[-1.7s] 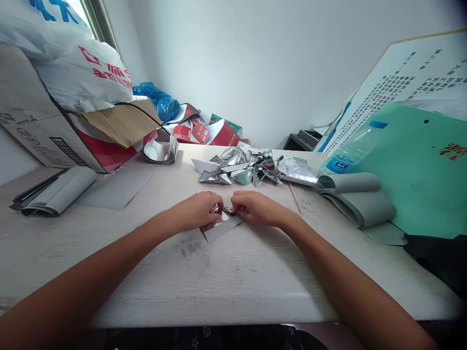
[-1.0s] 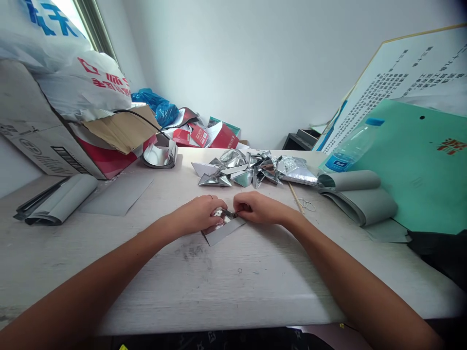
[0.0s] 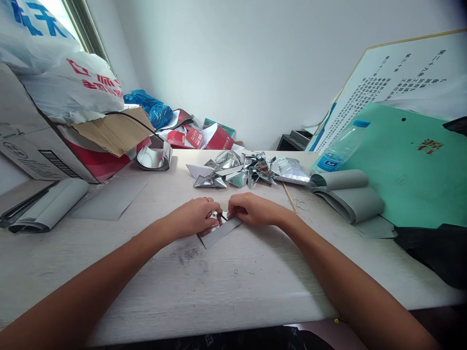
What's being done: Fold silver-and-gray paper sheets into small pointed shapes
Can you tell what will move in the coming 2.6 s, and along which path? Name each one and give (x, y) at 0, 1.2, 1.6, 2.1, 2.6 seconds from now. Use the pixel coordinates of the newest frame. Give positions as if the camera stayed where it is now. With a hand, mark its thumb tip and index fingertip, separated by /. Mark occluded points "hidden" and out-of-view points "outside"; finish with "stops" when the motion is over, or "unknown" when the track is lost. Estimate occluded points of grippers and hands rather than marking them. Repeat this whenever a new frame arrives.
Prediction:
left hand: (217, 218)/(222, 218) (219, 222)/(227, 223) (221, 221)/(225, 225) (205, 221)/(226, 223) (212, 219)/(227, 223)

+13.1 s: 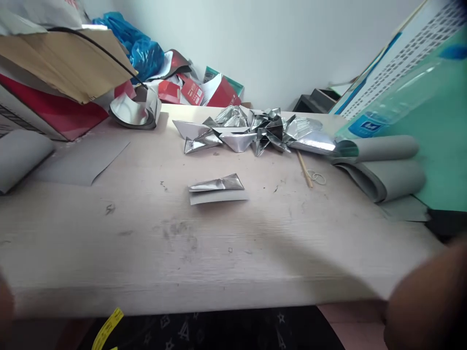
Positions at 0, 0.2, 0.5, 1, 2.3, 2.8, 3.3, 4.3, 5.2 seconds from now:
partly folded silver-and-gray paper sheet: (217, 190) (217, 190) (218, 201) (220, 204) (231, 220) (231, 219) (231, 217) (219, 196) (217, 186)

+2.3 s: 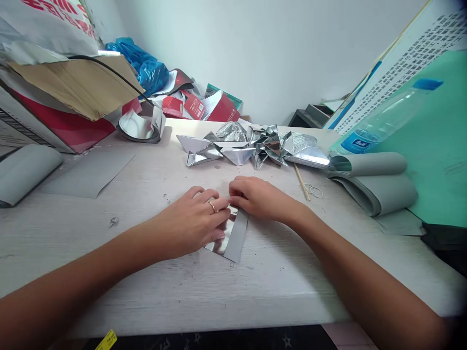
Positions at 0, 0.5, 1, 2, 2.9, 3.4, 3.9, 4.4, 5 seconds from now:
partly folded silver-and-gray paper sheet: (230, 233) (230, 233) (230, 230) (218, 209) (217, 199) (218, 198) (222, 199) (218, 197) (218, 197)
left hand: (223, 231)/(222, 225) (220, 229)/(225, 224) (224, 227)/(223, 220) (213, 210)/(209, 209) (205, 200)/(203, 207) (202, 199)/(207, 207) (194, 204)/(214, 211) (192, 217)/(211, 220) (196, 216)/(212, 219)
right hand: (231, 199)/(238, 202) (239, 197)/(245, 197) (234, 199)/(233, 205) (226, 216)/(225, 217) (232, 204)/(224, 211) (232, 202)/(222, 211) (226, 203)/(232, 201) (226, 203)/(237, 201) (224, 202)/(241, 201)

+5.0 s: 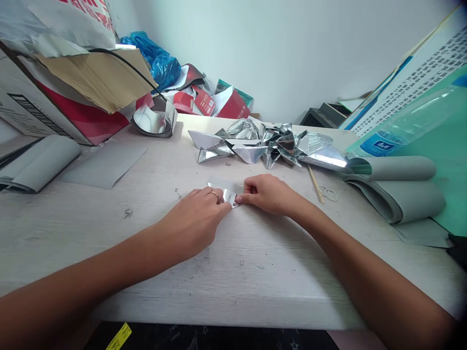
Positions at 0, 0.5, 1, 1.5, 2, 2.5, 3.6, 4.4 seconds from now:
partly folded silver-and-gray paper sheet: (227, 194) (228, 193) (235, 194) (234, 195) (231, 195) (229, 196) (238, 196) (231, 191)
left hand: (207, 212)/(222, 216) (215, 210)/(230, 209) (219, 210)/(231, 210) (219, 209)/(231, 208) (225, 208)/(235, 201) (228, 198)/(233, 200) (228, 203)/(235, 200) (221, 196)/(218, 201)
right hand: (235, 200)/(252, 200) (235, 200)/(251, 200) (245, 198)/(252, 200) (244, 198)/(253, 200) (247, 198)/(248, 200) (239, 200)/(247, 204) (254, 196)/(253, 200) (242, 205)/(241, 201)

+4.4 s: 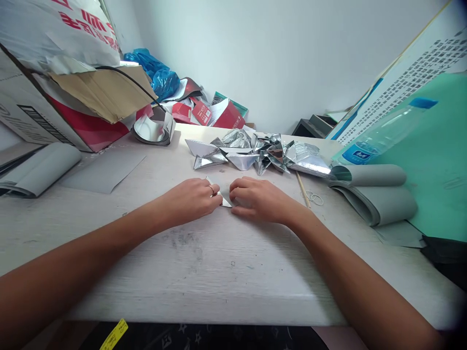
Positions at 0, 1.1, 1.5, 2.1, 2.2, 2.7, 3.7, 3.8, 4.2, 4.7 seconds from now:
right hand: (234, 209)/(233, 205) (232, 205)/(220, 206) (231, 207)/(220, 209) (233, 207)/(223, 213) (231, 208)/(224, 215) (230, 207)/(225, 211) (230, 209)/(229, 212) (229, 208)/(229, 211) (225, 206)/(227, 207) (222, 205)/(227, 206)

